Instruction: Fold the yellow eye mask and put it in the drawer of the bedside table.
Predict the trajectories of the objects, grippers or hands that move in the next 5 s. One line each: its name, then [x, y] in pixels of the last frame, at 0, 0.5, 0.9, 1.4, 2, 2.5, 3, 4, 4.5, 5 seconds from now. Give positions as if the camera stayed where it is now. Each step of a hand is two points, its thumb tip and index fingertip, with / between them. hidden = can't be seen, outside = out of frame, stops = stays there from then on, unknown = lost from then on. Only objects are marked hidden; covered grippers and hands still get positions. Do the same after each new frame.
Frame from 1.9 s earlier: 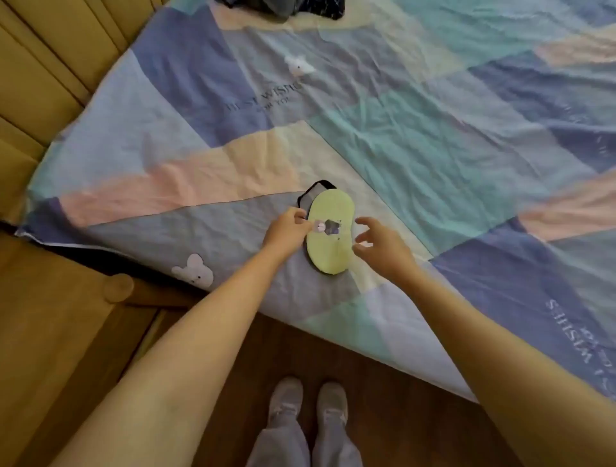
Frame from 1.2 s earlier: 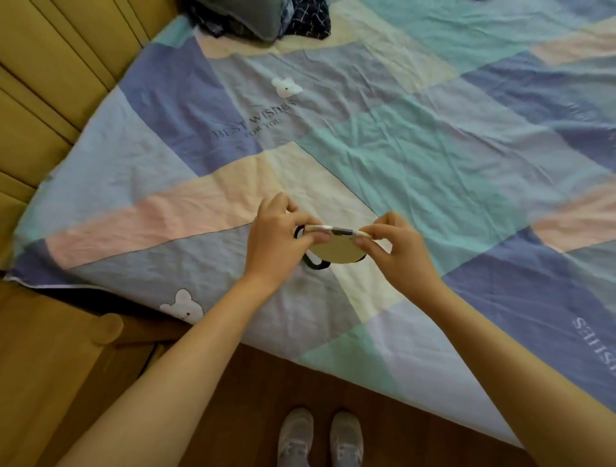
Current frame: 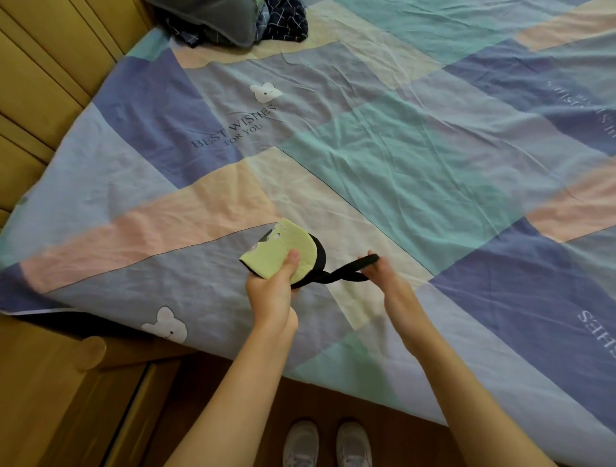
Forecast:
yellow eye mask: [282, 253] [281, 248] [324, 268] [357, 302] [339, 295] [270, 319] [151, 375] [96, 438] [113, 428] [126, 427]
wooden bedside table drawer: [144, 412] [144, 412] [144, 412] [144, 412] [144, 412] [144, 412] [144, 412] outside outside outside
left hand: [297, 252]/[280, 246] [298, 248]/[282, 241] [336, 269]/[326, 258] [366, 313]/[364, 282] [342, 282]/[332, 269] [216, 296]/[245, 290] outside/[92, 439] outside outside outside
right hand: [379, 257]/[355, 260] [387, 279]/[384, 250] [341, 306]/[355, 265] [348, 319]/[359, 278] [355, 311]/[361, 270] [267, 332]/[253, 311] [139, 396]/[117, 381] [80, 458]/[47, 457] [102, 442]/[69, 445] [114, 433]/[87, 440]

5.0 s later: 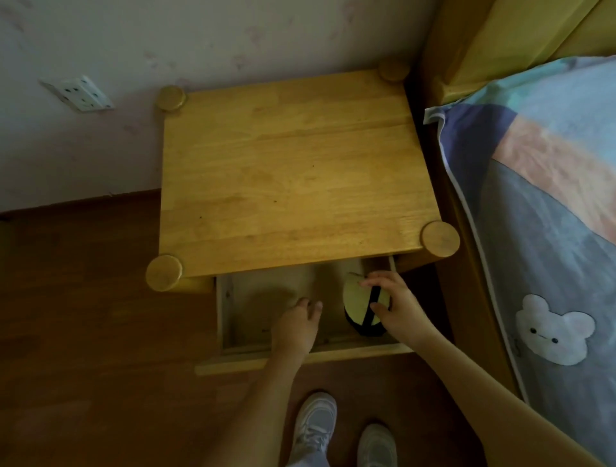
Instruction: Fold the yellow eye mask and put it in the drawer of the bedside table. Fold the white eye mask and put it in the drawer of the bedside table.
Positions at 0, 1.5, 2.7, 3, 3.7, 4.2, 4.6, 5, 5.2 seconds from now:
yellow eye mask: [366, 303] outside hidden hidden hidden hidden hidden hidden hidden
left hand: [320, 299]/[313, 297] [545, 267]/[506, 246] unknown
right hand: [373, 306]/[359, 285] outside unknown

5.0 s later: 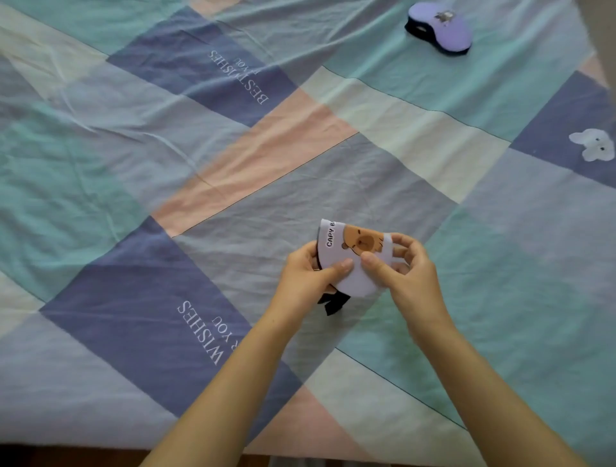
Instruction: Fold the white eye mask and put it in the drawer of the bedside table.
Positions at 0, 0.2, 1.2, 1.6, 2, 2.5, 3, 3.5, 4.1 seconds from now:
white capybara eye mask: [354, 255] [338, 244] [259, 238] [288, 241] [312, 279] [336, 308] [312, 291] [282, 275] outside
left hand: [350, 264]/[346, 250] [344, 258]/[333, 242] [272, 245]/[254, 237] [296, 254]/[286, 237] [312, 291]/[309, 261] [321, 327]/[337, 296] [315, 291]/[299, 256] [230, 269]/[239, 262] outside
right hand: [363, 257]/[379, 243] [333, 298]/[340, 283] [372, 298]/[358, 249] [333, 309]/[379, 229] [326, 330]/[401, 229] [312, 344]/[369, 227] [317, 293]/[316, 257] [277, 306]/[264, 273] outside

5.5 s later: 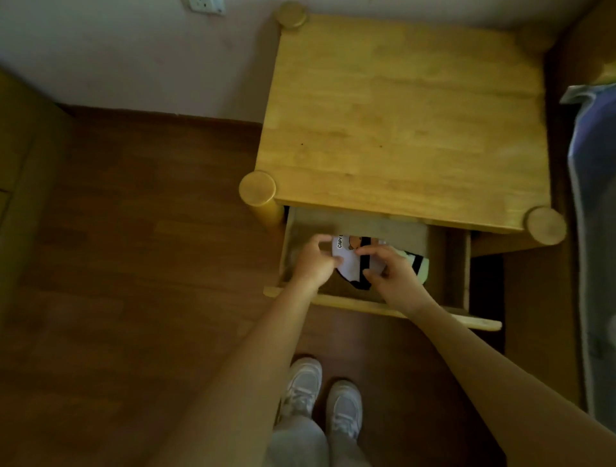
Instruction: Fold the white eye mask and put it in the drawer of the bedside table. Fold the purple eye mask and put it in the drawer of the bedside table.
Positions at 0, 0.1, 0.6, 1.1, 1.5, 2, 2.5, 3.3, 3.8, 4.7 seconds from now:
left hand: [343, 259]/[332, 239] [336, 258]/[330, 234] [339, 256]/[340, 255] unknown

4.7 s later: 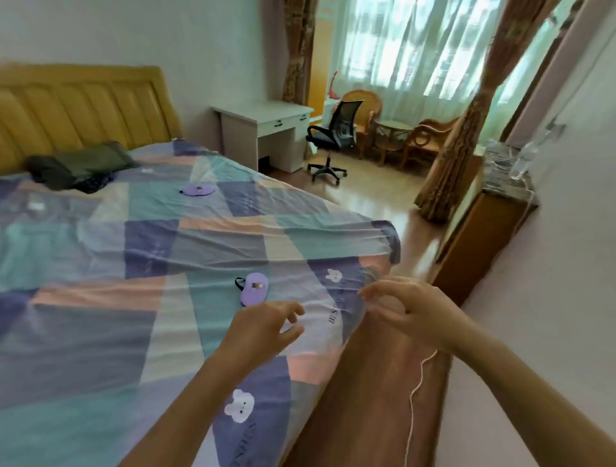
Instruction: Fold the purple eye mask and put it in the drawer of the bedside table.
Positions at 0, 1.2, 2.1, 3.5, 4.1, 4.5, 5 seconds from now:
purple eye mask: [254, 289] [255, 291] [261, 270] [235, 293] [226, 272] [222, 250] [230, 240]
left hand: [305, 324]/[305, 309] [248, 285]/[238, 280] [263, 255]/[254, 256] [236, 283]/[229, 287] [227, 264]/[222, 263] [223, 244]/[218, 241] [232, 235]/[229, 230]
right hand: [367, 307]/[355, 295] [265, 289]/[258, 281] [261, 251]/[258, 253] [255, 261]/[255, 272] [247, 253]/[240, 246] [233, 241]/[228, 232] [234, 238]/[228, 232]

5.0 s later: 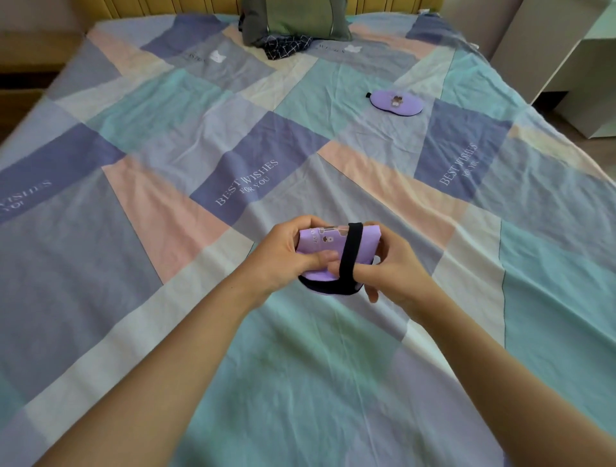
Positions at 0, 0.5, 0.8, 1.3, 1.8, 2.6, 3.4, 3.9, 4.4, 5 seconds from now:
purple eye mask: [338, 256] [339, 269] [329, 249] [319, 266] [314, 276] hidden hidden hidden hidden hidden
left hand: [339, 257]/[337, 237] [356, 244]/[348, 228] [325, 222]/[324, 220] [316, 236]/[304, 224] [295, 245]/[293, 241] unknown
right hand: [332, 272]/[335, 240] [346, 278]/[338, 254] [338, 275]/[334, 274] [336, 281]/[355, 243] [308, 297]/[315, 256] unknown

